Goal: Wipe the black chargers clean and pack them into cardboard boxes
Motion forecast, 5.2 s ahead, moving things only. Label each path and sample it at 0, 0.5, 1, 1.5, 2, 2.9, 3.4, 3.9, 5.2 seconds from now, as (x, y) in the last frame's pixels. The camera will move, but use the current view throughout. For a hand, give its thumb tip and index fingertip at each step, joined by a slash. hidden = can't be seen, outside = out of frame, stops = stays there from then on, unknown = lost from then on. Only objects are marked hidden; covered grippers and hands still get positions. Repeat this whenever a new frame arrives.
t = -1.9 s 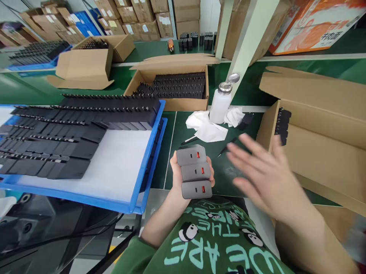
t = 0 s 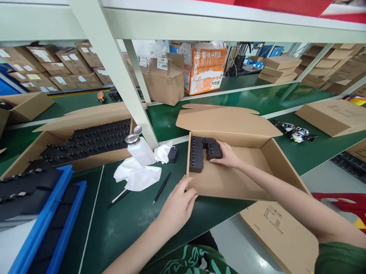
stack of three black chargers: hidden hidden outside (15, 211) outside (167, 226) stops
stack of three black chargers: hidden hidden outside outside outside (104, 264) (129, 245) (129, 243) (136, 239)
left hand: (197, 196)/(200, 200) (197, 210)/(202, 199) outside outside outside outside/(74, 261) (130, 267)/(120, 219) (127, 267)/(118, 219) (150, 244)/(150, 219)
right hand: (210, 155)/(213, 141) (202, 154)/(204, 145) unknown

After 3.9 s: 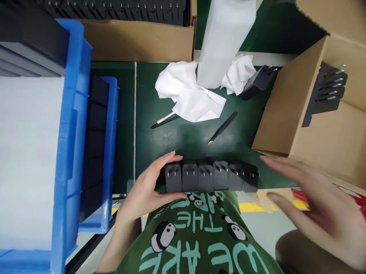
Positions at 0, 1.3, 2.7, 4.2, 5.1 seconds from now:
stack of three black chargers: (189, 177) (197, 176) (193, 170) (189, 172) (205, 183)
black tweezers: (223, 128) (223, 128) (292, 234) (317, 215) (258, 161)
left hand: (185, 192)/(176, 149) (213, 186)/(216, 163) (216, 183)/(217, 163) (221, 215)/(216, 198) (213, 200)/(217, 182)
right hand: (271, 192)/(268, 162) (225, 196)/(218, 193) (250, 217)/(249, 208) (339, 218)/(322, 213) (272, 176)/(265, 163)

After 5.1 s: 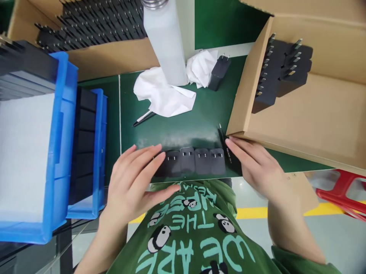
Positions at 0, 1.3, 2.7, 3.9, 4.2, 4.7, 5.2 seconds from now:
stack of three black chargers: (202, 162) (213, 158) (194, 162) (193, 179) (191, 175) (203, 156) (166, 161)
stack of three black chargers: (163, 164) (160, 159) (150, 167) (98, 187) (94, 188) (87, 188) (85, 190)
left hand: (177, 183)/(170, 161) (201, 166)/(199, 147) (170, 182)/(156, 143) (44, 165)/(119, 154) (42, 171)/(115, 155) (35, 175)/(107, 155) (26, 172)/(102, 159)
right hand: (243, 159)/(225, 144) (211, 172)/(207, 159) (187, 174)/(186, 144) (225, 143)/(170, 152) (233, 144)/(180, 135) (238, 120)/(181, 123) (164, 175)/(160, 149)

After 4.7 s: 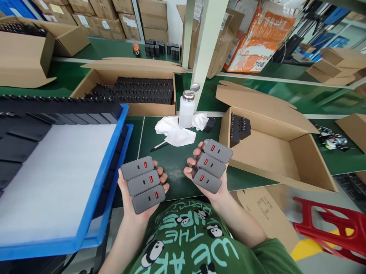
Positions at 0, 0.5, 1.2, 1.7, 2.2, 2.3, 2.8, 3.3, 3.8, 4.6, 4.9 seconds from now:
stack of three black chargers: (212, 165) (182, 175) (225, 164) (246, 146) stops
stack of three black chargers: (144, 184) (144, 184) (143, 181) (175, 173) (185, 171) (186, 165) (187, 169) (282, 160) (284, 153) (273, 156) (255, 159)
left hand: (127, 169)/(153, 165) (123, 167)/(153, 166) (121, 168)/(151, 162) (160, 156)/(175, 157) (170, 151)/(188, 158) (168, 152)/(186, 158) (171, 149)/(185, 155) (264, 143)/(249, 136) (236, 147)/(233, 142) (240, 155)/(240, 155) (239, 152)/(238, 149)
right hand: (226, 146)/(202, 147) (182, 185)/(179, 166) (219, 173)/(226, 140) (246, 156)/(241, 135) (226, 203)/(219, 176) (202, 218)/(190, 197) (207, 195)/(206, 169) (271, 180)/(276, 156) (283, 163)/(281, 147) (272, 160)/(271, 157) (252, 164)/(254, 152)

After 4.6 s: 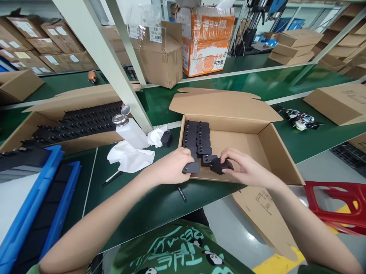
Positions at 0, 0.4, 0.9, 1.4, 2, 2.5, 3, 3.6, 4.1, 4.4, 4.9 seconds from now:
stack of three black chargers: (220, 166) (212, 168) hidden hidden hidden hidden (200, 169) stops
row of six black chargers: (23, 164) (23, 164) (23, 164) (23, 164) (7, 167) (92, 202) (145, 205) (141, 212) (139, 213) (138, 212) (141, 210)
left hand: (188, 172)/(190, 171) (195, 165)/(195, 161) (161, 172)/(147, 163) outside outside (45, 260)/(22, 229) (136, 224)/(127, 202) (119, 236)/(107, 199) (120, 235)/(112, 201) (120, 233)/(114, 200) (121, 237)/(114, 199)
right hand: (223, 169)/(222, 165) (213, 174)/(214, 159) unknown

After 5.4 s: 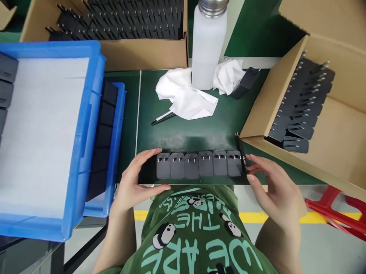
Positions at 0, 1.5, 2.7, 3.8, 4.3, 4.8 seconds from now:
white wiping cloth: (193, 103) (189, 104) outside outside outside outside
left hand: (167, 184)/(154, 151) (135, 168)/(135, 158) (138, 164)/(139, 156) (166, 179)/(154, 147) (146, 202)/(137, 170) (225, 219)/(225, 206)
right hand: (249, 175)/(251, 157) (193, 104)/(199, 97) (225, 2)/(200, 8) outside/(207, 24) outside outside

